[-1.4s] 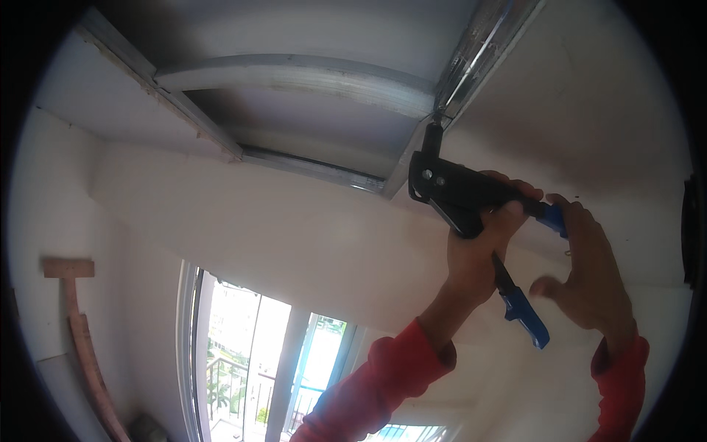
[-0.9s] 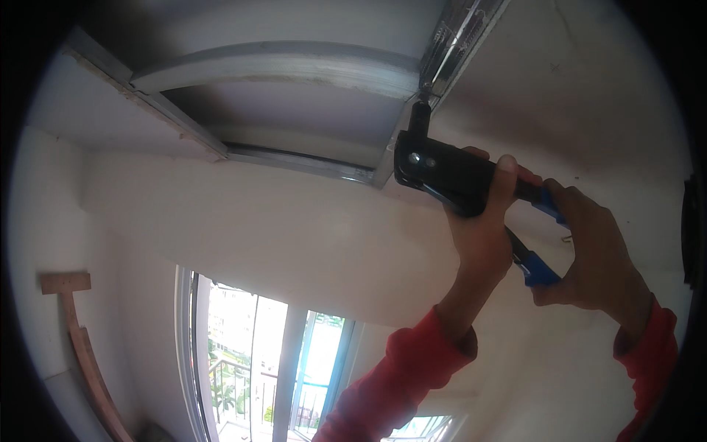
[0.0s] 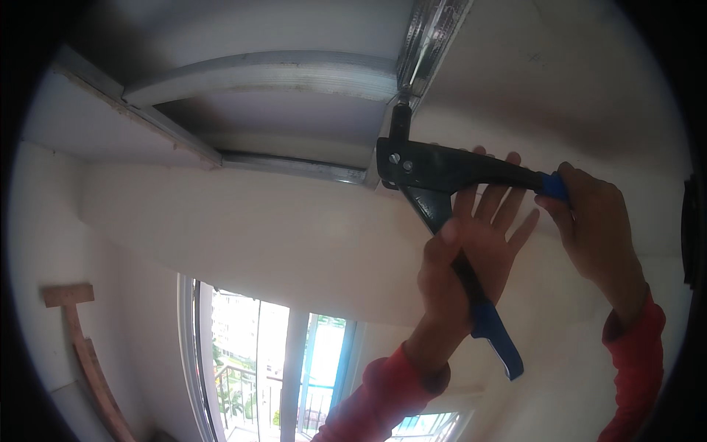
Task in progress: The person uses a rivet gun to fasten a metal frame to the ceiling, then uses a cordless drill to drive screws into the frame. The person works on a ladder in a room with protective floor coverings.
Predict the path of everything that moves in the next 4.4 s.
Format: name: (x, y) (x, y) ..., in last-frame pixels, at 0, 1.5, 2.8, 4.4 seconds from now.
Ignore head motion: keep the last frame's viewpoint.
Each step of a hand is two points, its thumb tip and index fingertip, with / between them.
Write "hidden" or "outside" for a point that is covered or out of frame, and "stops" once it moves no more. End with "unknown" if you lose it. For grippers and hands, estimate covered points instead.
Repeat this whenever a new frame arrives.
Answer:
black rivet gun with blue handles: (433, 173) (439, 178) (443, 177) outside
left hand: (448, 220)/(486, 157) (491, 220)/(491, 167) (499, 141)/(515, 161) outside
right hand: (545, 199)/(567, 193) (550, 194)/(573, 176) (555, 227)/(567, 200) outside

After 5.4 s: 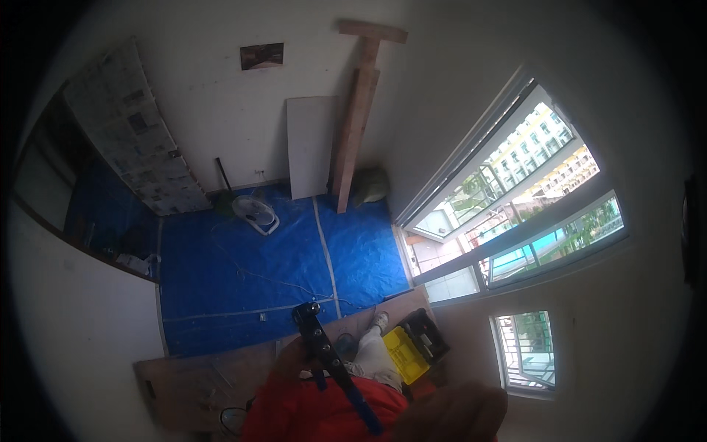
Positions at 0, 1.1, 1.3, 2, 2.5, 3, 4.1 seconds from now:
black rivet gun with blue handles: (325, 351) (264, 427) (267, 437) outside (260, 414) (331, 389) (395, 342)
small silver rivet: hidden hidden hidden hidden (208, 400) (318, 380) (422, 294)
left hand: (316, 353)/(323, 347) (266, 434)/(278, 431) outside outside (245, 435)/(277, 421) (305, 404)/(335, 400) (359, 343)/(389, 356)
right hand: outside (211, 382)/(209, 376) (229, 391)/(230, 388) (230, 401)/(231, 398) (212, 400)/(204, 392) (324, 375)/(320, 362) (409, 377)/(411, 357)

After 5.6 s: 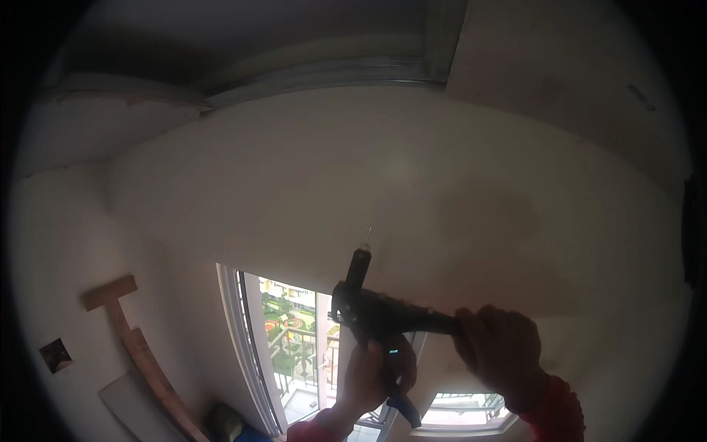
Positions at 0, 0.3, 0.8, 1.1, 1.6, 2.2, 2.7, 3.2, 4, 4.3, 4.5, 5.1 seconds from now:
black rivet gun with blue handles: (378, 316) (418, 150) (422, 127) (430, 121) (440, 107) (440, 118) (438, 172) (448, 174) (434, 173) (429, 172) (428, 172) (463, 151)
small silver rivet: (368, 236) (406, 81) (402, 78) (412, 71) hidden hidden (423, 106) (431, 105) (419, 108) (415, 106) (413, 106) (447, 88)
left hand: (358, 352)/(396, 353) (408, 162)/(438, 166) (410, 136)/(432, 137) (418, 131)/(442, 133) (426, 115)/(456, 131) (404, 59)/(401, 38) (391, 61)/(384, 54) (379, 68)/(367, 60) (396, 56)/(384, 51) (394, 47)/(387, 46) (396, 44)/(389, 41) (433, 80)/(423, 69)
right hand: (443, 348)/(457, 330) (477, 172)/(502, 170) (474, 137)/(496, 139) (484, 133)/(504, 135) (496, 120)/(516, 123) (490, 130)/(519, 137) (478, 178)/(498, 179) (471, 182)/(484, 186) (467, 180)/(487, 184) (467, 180)/(491, 183) (468, 178)/(492, 182) (497, 161)/(518, 169)

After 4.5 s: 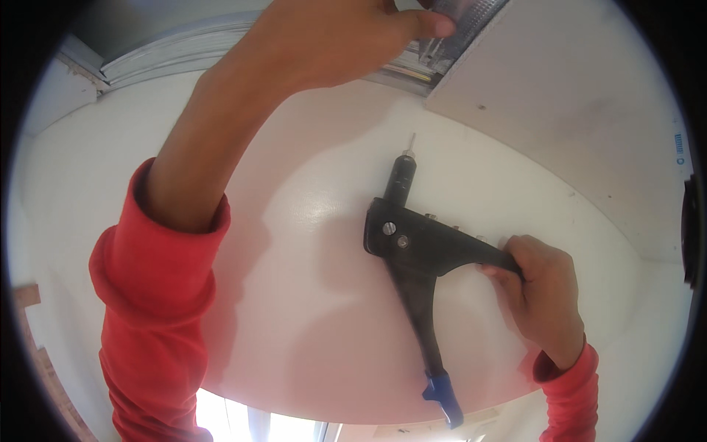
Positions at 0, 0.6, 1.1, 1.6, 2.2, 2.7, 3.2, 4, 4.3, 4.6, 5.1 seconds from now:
black rivet gun with blue handles: (420, 248) (461, 216) (464, 212) (463, 206) (449, 216) (440, 211) (455, 203) stops
small silver rivet: (411, 144) (455, 126) (457, 137) (451, 122) (432, 136) hidden hidden hidden hidden hidden hidden
left hand: (467, 24)/(436, 21) (472, 109)/(452, 89) (481, 138)/(450, 121) (479, 108)/(436, 84) (440, 111)/(432, 90) (460, 120)/(438, 86) (475, 141)/(459, 77) (448, 120)/(372, 57) (450, 111)/(431, 86) (457, 143)/(442, 90) (420, 216)/(447, 84)
right hand: (485, 264)/(513, 268) (511, 235)/(536, 246) (514, 236)/(536, 244) (526, 221)/(554, 225) (521, 226)/(544, 228) (502, 232)/(521, 243) (510, 222)/(535, 233) (522, 221)/(543, 235) (518, 224)/(543, 233) (517, 220)/(541, 227) (517, 216)/(541, 226)

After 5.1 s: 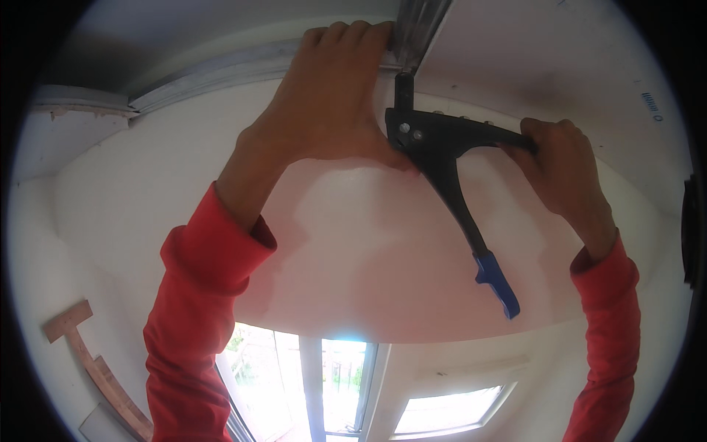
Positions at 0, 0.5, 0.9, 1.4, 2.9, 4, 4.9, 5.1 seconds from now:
black rivet gun with blue handles: (440, 139) (433, 138) (447, 130) (427, 123) (434, 115) (454, 133) (437, 102) (429, 95)
left hand: (396, 155)/(388, 32) (389, 153)/(388, 36) (405, 145)/(402, 29) (489, 260)/(442, 197) (481, 148)/(499, 113) (500, 156)/(515, 130) (485, 87)/(497, 90) (491, 65)/(495, 82)
right hand: (503, 145)/(534, 156) (505, 149)/(539, 160) (520, 134)/(549, 149) (498, 125)/(529, 136) (562, 140)/(575, 129) (576, 165)/(593, 140) (569, 194)/(572, 129) (564, 155)/(570, 120)

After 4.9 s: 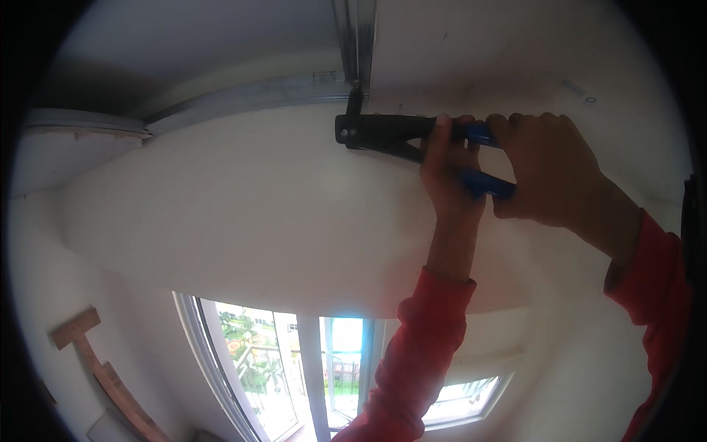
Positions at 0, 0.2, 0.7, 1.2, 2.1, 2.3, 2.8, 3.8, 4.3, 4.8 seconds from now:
black rivet gun with blue handles: (395, 134) (391, 127) (353, 317) hidden hidden hidden hidden hidden hidden hidden
left hand: (430, 119)/(444, 118) (438, 99)/(444, 111) (430, 348)/(420, 301) outside/(356, 425) (367, 440)/(365, 421) (369, 441)/(365, 423) outside unknown
right hand: (509, 194)/(510, 141) (505, 162)/(509, 133) (456, 366)/(473, 306) (418, 436)/(420, 432) outside/(416, 440) outside/(417, 439) outside unknown

